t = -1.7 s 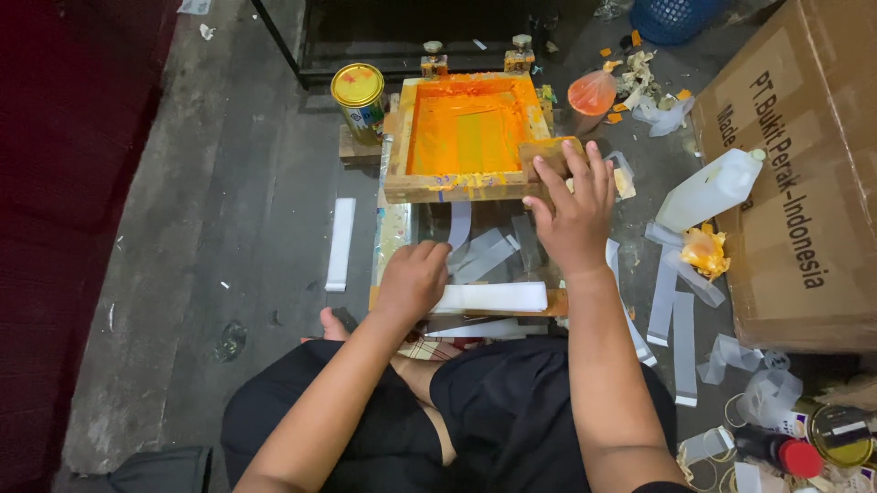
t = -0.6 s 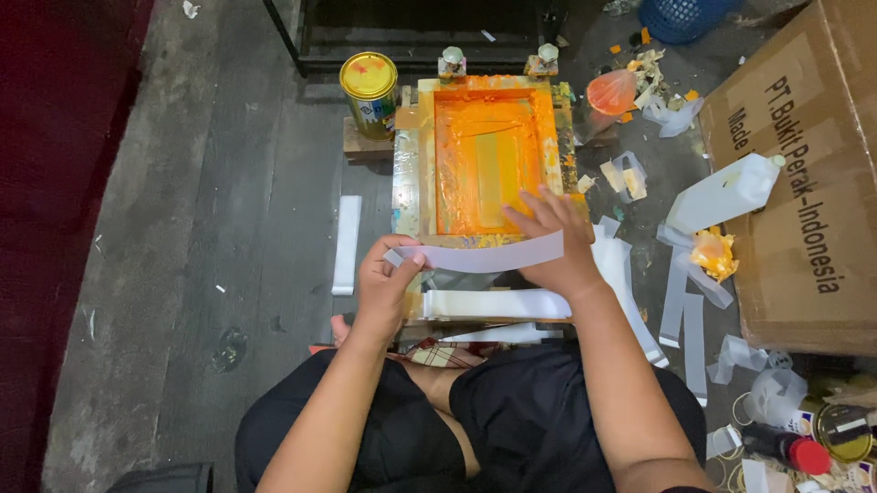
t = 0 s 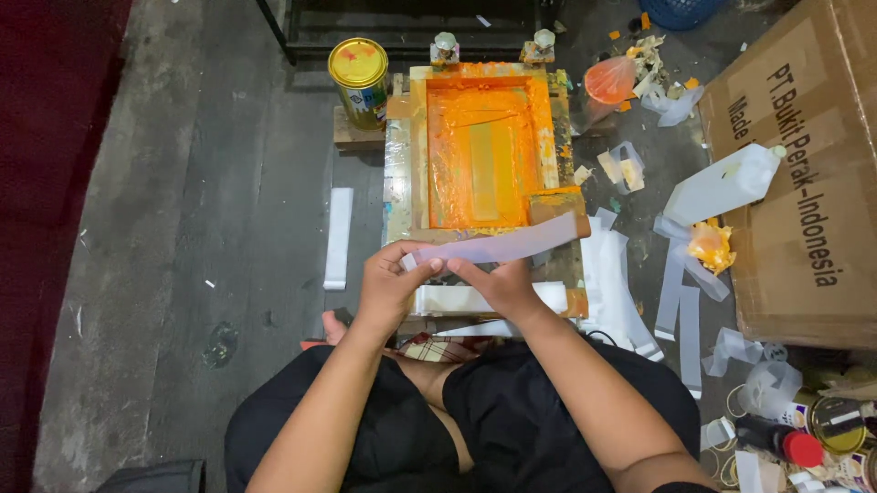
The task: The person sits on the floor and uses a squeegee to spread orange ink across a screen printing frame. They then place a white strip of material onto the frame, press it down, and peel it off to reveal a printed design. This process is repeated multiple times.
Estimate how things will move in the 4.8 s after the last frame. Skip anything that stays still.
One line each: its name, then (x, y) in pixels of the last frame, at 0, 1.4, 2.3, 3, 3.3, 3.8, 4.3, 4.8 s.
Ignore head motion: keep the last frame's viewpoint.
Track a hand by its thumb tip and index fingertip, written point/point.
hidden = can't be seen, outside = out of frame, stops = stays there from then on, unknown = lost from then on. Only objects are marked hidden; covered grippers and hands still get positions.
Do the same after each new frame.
translucent white strip: (493, 246) (463, 215) (461, 214) (461, 217) (455, 219) (451, 220) (430, 231) (389, 265)
left hand: (445, 262)/(436, 245) (390, 230)/(384, 229) (377, 225)/(380, 213) (390, 230)/(378, 216) (386, 226)/(375, 214) (384, 228)/(362, 208) (400, 239)/(405, 208) (447, 260)/(454, 232)
right hand: (444, 265)/(452, 244) (535, 202)/(537, 190) (539, 205)/(537, 195) (526, 212)/(539, 178) (523, 217)/(524, 205) (525, 218)/(525, 209) (506, 226)/(508, 217) (462, 256)/(461, 244)

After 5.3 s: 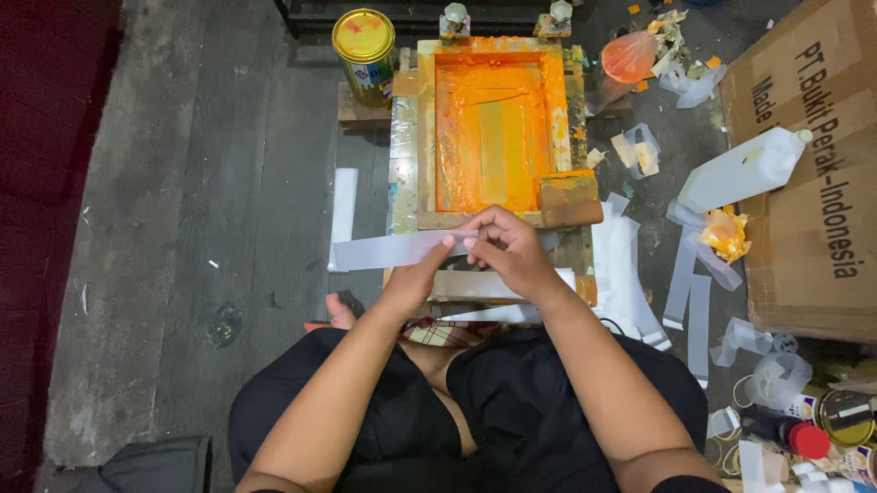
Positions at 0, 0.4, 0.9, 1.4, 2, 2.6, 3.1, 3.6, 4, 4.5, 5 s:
translucent white strip: (401, 249) (415, 239) (453, 219) (475, 209) (478, 205) (479, 200) (485, 198) (485, 203) (495, 203) (516, 233) (522, 242)
left hand: (464, 233)/(452, 234) (442, 223)/(434, 239) (422, 217)/(420, 232) (410, 208)/(425, 222) (407, 211)/(400, 205) (402, 211)/(401, 202) (405, 210)/(405, 202) (406, 213)/(401, 203) (414, 219)/(404, 207) (452, 243)/(441, 231) (461, 255)/(455, 239)
right hand: (467, 245)/(465, 232) (496, 227)/(496, 210) (533, 208)/(536, 196) (553, 201)/(557, 189) (553, 199)/(558, 189) (557, 198)/(561, 188) (560, 193)/(561, 186) (565, 197)/(566, 189) (567, 199)/(569, 161) (468, 246)/(458, 213) (463, 243)/(453, 227)

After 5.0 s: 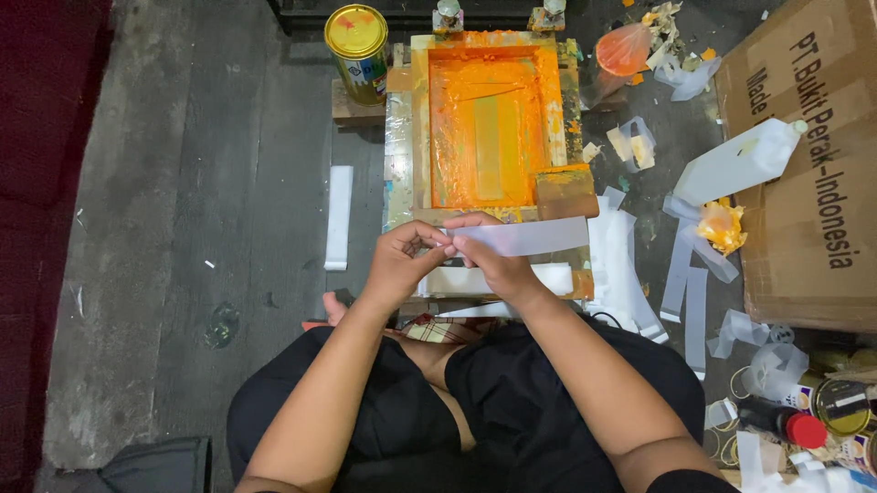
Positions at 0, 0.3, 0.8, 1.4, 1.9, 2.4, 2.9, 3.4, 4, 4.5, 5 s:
translucent white strip: (518, 237) (509, 234) (491, 230) (452, 228) (425, 223) (410, 218) (415, 213) (402, 231) (397, 247) (408, 236) (438, 223)
left hand: (457, 250)/(451, 235) (444, 244)/(433, 228) (420, 233)/(408, 214) (376, 230)/(366, 213) (352, 227)/(337, 215) (343, 224)/(320, 206) (342, 215)/(349, 166) (424, 235)/(431, 188) (453, 237)/(451, 228) (436, 224)/(426, 231) (427, 216)/(423, 227)
right hand: (458, 238)/(448, 223) (463, 233)/(454, 219) (469, 227)/(462, 213) (474, 225)/(469, 210) (478, 219)/(475, 202) (492, 206)/(483, 193) (498, 204)/(489, 191) (478, 217)/(467, 205) (460, 233)/(448, 220) (493, 213)/(483, 199) (519, 200)/(512, 186)

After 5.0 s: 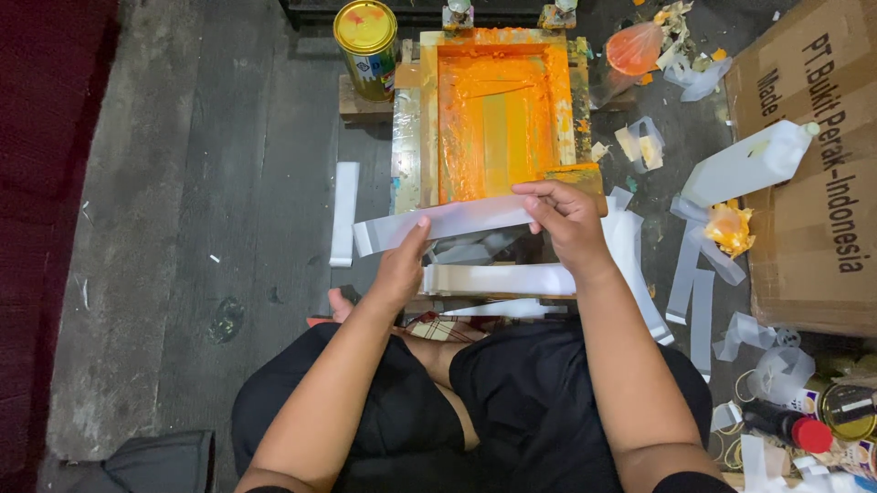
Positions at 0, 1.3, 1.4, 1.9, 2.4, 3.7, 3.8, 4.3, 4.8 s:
translucent white strip: (445, 220) (474, 210) (478, 207) (529, 218) (416, 194) (342, 196) (342, 200) (344, 206) (345, 212)
left hand: (435, 213)/(430, 225) (415, 206)/(410, 205) (416, 209)/(410, 207) (472, 279)/(472, 269) (395, 285)/(396, 278) (314, 236)/(324, 231) (312, 238)/(323, 232) (315, 240)/(320, 241) (309, 230)/(303, 223)
right hand: (527, 198)/(520, 184) (536, 217)/(535, 185) (542, 210)/(543, 178) (579, 161)/(604, 133) (401, 118)/(404, 82) (342, 152)/(334, 146) (344, 158)/(336, 151) (339, 172)/(335, 159) (314, 162)/(298, 144)

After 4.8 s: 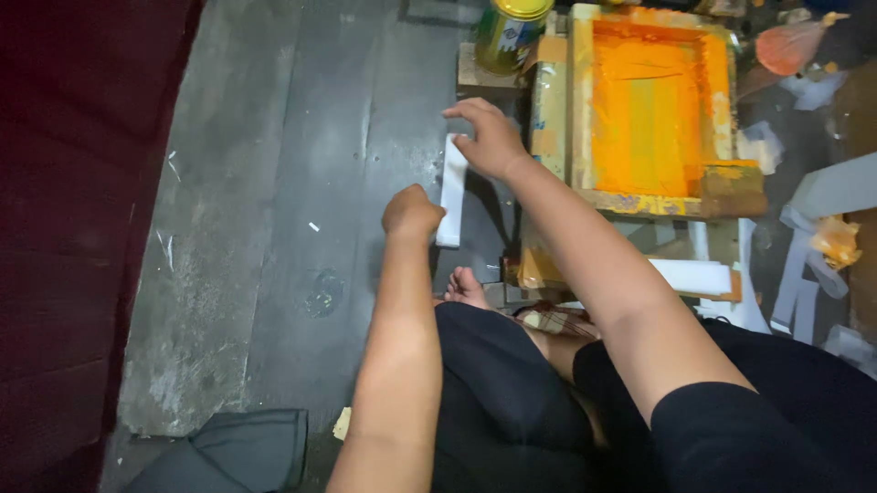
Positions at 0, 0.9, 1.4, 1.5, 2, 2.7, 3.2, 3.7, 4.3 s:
translucent white strip: hidden (689, 307) (660, 290) (664, 293) (694, 294) (712, 228) (689, 216) (720, 226) (747, 257)
left hand: (436, 210)/(423, 202) (645, 323)/(648, 275) (622, 305)/(622, 267) (626, 306)/(625, 270) (646, 305)/(648, 272) (629, 234)/(616, 205) (608, 218)/(596, 196) (637, 231)/(620, 208) (675, 257)/(656, 236)
right hand: (457, 137)/(444, 116) (744, 312)/(741, 276) (708, 314)/(700, 281) (716, 313)/(706, 282) (743, 317)/(732, 280) (776, 229)/(776, 204) (763, 220)/(758, 202) (714, 239)/(701, 232) (680, 251)/(667, 240)

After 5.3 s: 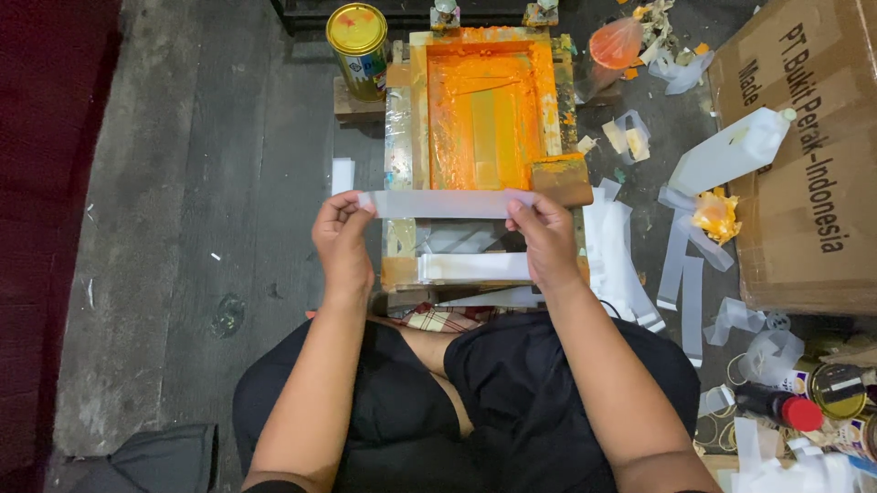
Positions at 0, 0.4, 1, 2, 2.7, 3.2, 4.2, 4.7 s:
translucent white strip: (445, 204) (444, 202) (443, 202) (399, 236) (424, 218) (443, 208) (462, 198) (463, 193)
left hand: (372, 206)/(360, 195) (371, 205)/(358, 195) (378, 207)/(373, 183) (459, 239)/(458, 233) (429, 216)/(432, 209) (411, 201)/(427, 203) (391, 195)/(391, 191) (387, 199)/(386, 192)
right hand: (510, 202)/(509, 196) (516, 200)/(515, 190) (525, 201)/(521, 187) (475, 237)/(469, 219) (502, 218)/(499, 201) (520, 208)/(519, 192) (541, 197)/(540, 182) (540, 195)/(538, 181)

